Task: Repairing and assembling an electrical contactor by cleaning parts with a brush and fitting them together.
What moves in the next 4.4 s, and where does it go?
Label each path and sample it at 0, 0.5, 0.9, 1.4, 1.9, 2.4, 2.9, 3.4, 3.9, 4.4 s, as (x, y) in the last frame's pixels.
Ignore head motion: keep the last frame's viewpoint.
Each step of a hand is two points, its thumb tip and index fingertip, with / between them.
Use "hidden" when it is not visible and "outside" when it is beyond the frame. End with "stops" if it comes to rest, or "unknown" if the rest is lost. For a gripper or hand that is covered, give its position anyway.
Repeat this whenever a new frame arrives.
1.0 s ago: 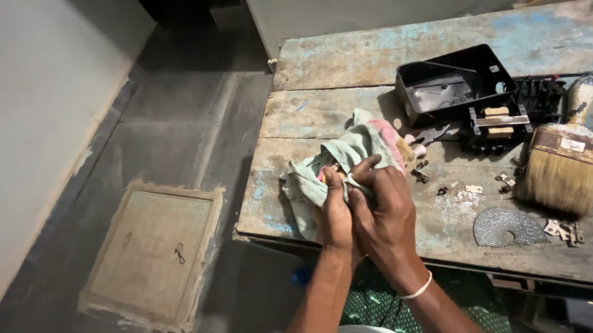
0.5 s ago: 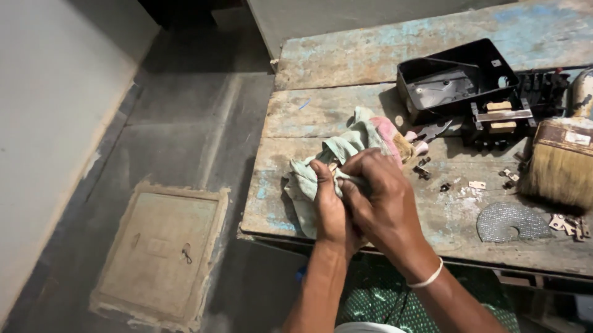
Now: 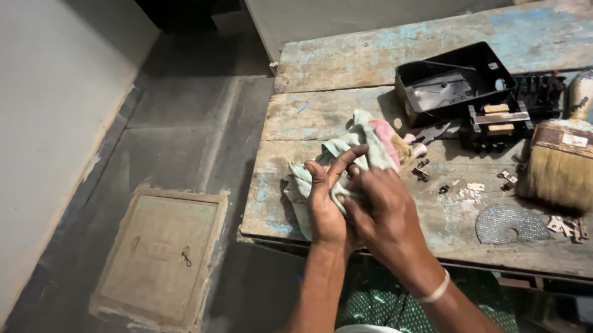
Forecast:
pale green and pink cloth: (361, 159) (367, 167) (367, 168) (366, 168) (366, 166) (369, 173) (368, 172) (372, 168) (373, 170) (379, 173)
gray rectangular contactor cover: hidden (332, 185) (329, 183) (331, 180) (331, 181) (334, 186) (327, 181) (337, 192) stops
left hand: (304, 164)/(363, 150) (286, 151)/(348, 136) (285, 150)/(343, 135) (279, 146)/(336, 130) (279, 154)/(338, 130) (281, 154)/(338, 135) (289, 149)/(318, 121) (329, 170)/(343, 138) (327, 183)/(347, 136) (327, 185)/(350, 141)
right hand: (344, 197)/(360, 194) (348, 211)/(360, 206) (345, 205)/(359, 196) (350, 217)/(365, 214) (348, 209)/(360, 209) (353, 220)/(368, 215) (354, 213)/(366, 215) (358, 204)/(364, 202) (362, 198)/(375, 202) (358, 209)/(374, 209)

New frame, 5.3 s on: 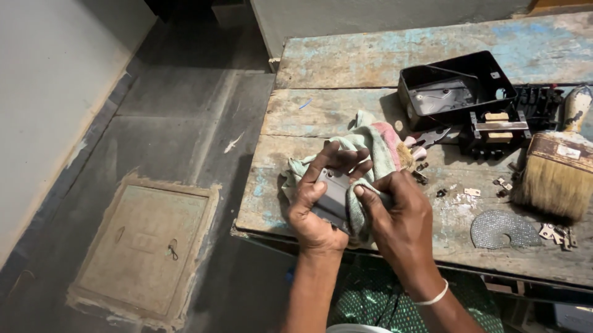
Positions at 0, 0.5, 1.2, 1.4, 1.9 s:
pale green and pink cloth: (372, 166) (371, 174) (359, 171) (362, 176) (372, 177)
gray rectangular contactor cover: (334, 199) (337, 192) (335, 199) (338, 200) (322, 192)
left hand: (319, 189)/(338, 144) (318, 182)/(337, 138) (328, 190)/(352, 146) (329, 192)/(352, 146) (301, 183)/(320, 132)
right hand: (359, 191)/(377, 199) (373, 204)/(383, 208) (359, 186)/(379, 187) (358, 190)/(382, 194) (368, 208)/(379, 219)

